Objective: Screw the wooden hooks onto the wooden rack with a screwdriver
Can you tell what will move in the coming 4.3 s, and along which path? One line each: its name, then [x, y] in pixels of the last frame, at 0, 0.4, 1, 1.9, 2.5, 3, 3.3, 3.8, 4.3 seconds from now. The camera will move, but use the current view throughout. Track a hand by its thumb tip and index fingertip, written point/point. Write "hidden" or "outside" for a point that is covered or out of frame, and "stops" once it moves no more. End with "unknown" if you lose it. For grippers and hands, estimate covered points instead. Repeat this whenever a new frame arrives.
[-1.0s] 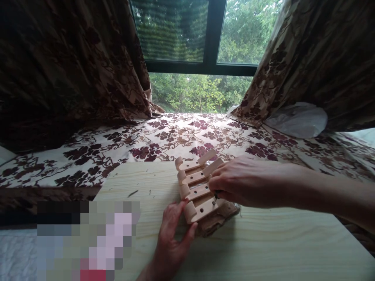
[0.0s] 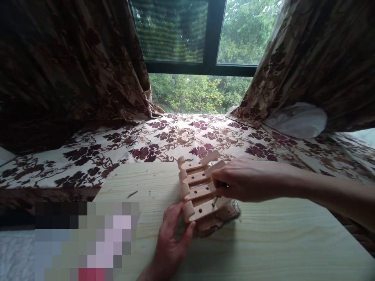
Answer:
wooden rack with hooks: [204, 195] [203, 196] [211, 199] [209, 191] [208, 193] stops
black-handled screwdriver: [220, 186] [220, 193] [219, 205] [218, 196] [220, 199] [220, 200] [227, 193] [228, 191] [227, 197]
left hand: [190, 222]/[185, 204] [188, 220]/[184, 202] [221, 240]/[224, 219] [215, 230]/[220, 216] [206, 241]/[212, 223] [186, 224]/[178, 213] [193, 216]/[189, 202] [193, 219]/[189, 204] [188, 230]/[184, 218]
right hand: [221, 188]/[227, 192] [217, 201]/[224, 205] [212, 193]/[218, 193] [211, 182]/[221, 186] [221, 191]/[223, 194] [223, 193]/[228, 195] [226, 193]/[234, 196] [227, 192]/[235, 194] [229, 196]/[235, 199]

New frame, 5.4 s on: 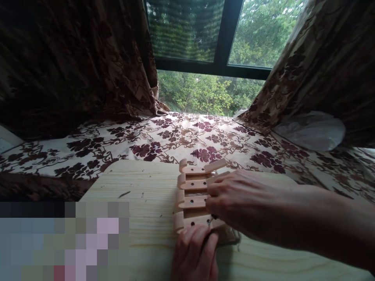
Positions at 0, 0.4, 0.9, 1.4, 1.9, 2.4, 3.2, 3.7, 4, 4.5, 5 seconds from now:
black-handled screwdriver: [213, 216] [210, 219] [209, 219] [212, 215] [212, 218] [211, 222] [211, 225] [214, 219] [216, 216] [212, 223] [212, 221]
right hand: [222, 212]/[224, 225] [216, 214]/[223, 227] [214, 216]/[215, 229] [217, 210]/[222, 215] [213, 218]/[225, 230] [220, 213]/[225, 225] [220, 216]/[230, 230] [221, 217]/[229, 231] [226, 212]/[235, 220] [219, 216]/[226, 227] [219, 217]/[223, 228]

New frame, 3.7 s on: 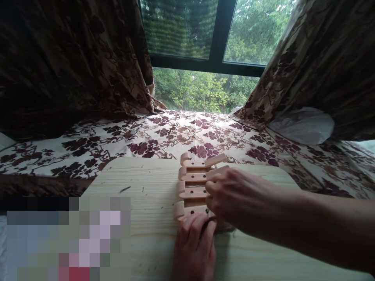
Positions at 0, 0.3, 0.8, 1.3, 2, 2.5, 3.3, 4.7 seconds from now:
right hand: [218, 203]/[225, 214] [222, 198]/[230, 204] [215, 202]/[222, 211] [216, 203]/[220, 212] [218, 199]/[224, 207] [215, 204]/[219, 214] [212, 203]/[224, 209] [221, 200]/[228, 207]

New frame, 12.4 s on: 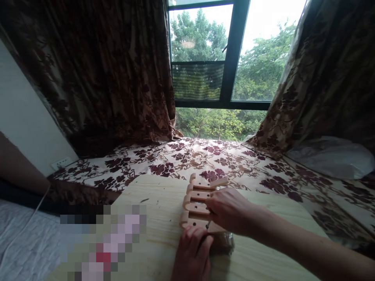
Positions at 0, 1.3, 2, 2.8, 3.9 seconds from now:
black-handled screwdriver: [209, 221] [208, 217] [213, 212] [213, 216] [211, 216]
right hand: [213, 211]/[215, 213] [213, 215]/[216, 223] [217, 212]/[222, 218] [219, 215]/[222, 221] [217, 215]/[222, 223]

